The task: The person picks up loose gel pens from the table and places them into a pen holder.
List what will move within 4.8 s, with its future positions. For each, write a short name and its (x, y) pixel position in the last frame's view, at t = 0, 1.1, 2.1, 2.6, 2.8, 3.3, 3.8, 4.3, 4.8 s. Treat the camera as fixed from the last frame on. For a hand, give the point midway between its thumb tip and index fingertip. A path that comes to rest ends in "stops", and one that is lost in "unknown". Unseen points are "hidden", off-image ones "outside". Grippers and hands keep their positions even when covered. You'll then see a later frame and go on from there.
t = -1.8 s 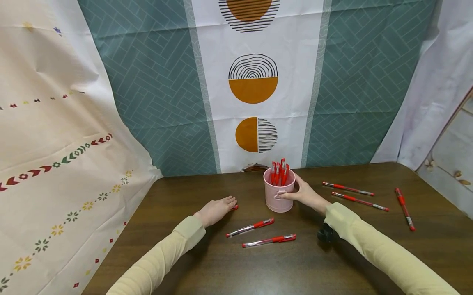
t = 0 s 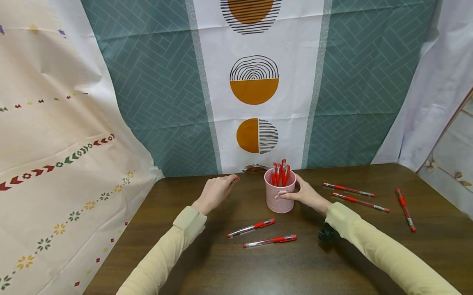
red gel pen: (222, 188) (235, 174) (245, 165) (252, 159) (253, 157) (257, 155) (261, 155) (264, 159) (267, 164)
left hand: (233, 181) (247, 167) (255, 159) (261, 151) (260, 148) (259, 142) (260, 141) (262, 144) (264, 148)

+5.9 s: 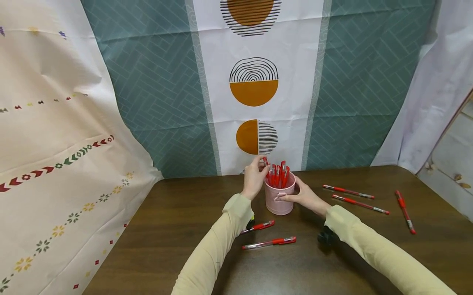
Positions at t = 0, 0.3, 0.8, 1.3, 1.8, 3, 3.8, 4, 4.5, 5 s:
left hand: (267, 162) (267, 164) (269, 165) (270, 167) (269, 168) (259, 163) (255, 175) (255, 181) (257, 202) (263, 216)

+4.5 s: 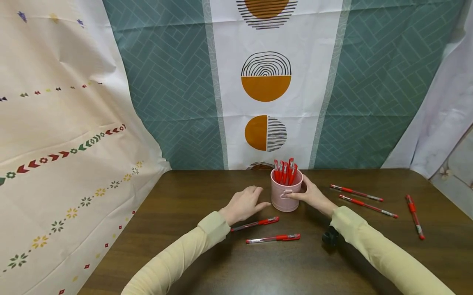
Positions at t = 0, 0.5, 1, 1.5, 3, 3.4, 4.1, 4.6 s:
red gel pen: (255, 224) (255, 224) (255, 224) (256, 223) (245, 210) (243, 206) (239, 196) (238, 186)
left hand: (264, 198) (269, 212) (273, 217) (273, 216) (258, 214) (255, 209) (252, 194) (255, 181)

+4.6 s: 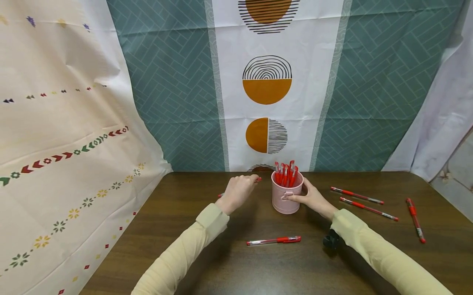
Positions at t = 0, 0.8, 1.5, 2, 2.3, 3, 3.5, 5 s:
red gel pen: (239, 188) (244, 175) (248, 167) (252, 162) (254, 158) (260, 155) (268, 155) (275, 173)
left hand: (256, 182) (257, 169) (258, 159) (260, 151) (261, 146) (262, 140) (266, 140) (273, 163)

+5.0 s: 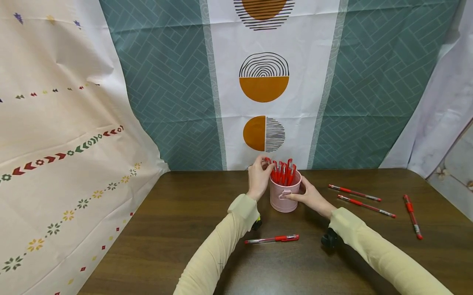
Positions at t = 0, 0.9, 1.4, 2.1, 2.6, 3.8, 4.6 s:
left hand: (270, 162) (272, 167) (268, 160) (279, 173) (292, 211) (291, 234) (292, 235)

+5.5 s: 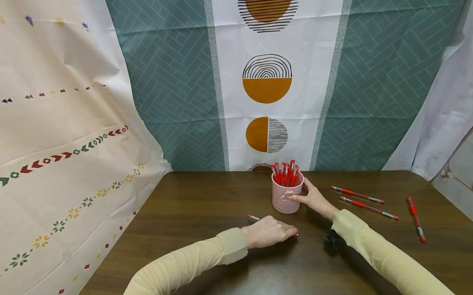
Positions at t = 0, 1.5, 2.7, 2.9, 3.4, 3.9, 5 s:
red gel pen: (273, 225) (269, 193) (271, 181) (271, 178) (271, 172) (272, 163) (278, 161)
left hand: (290, 233) (284, 195) (283, 181) (282, 176) (280, 166) (279, 152) (277, 149)

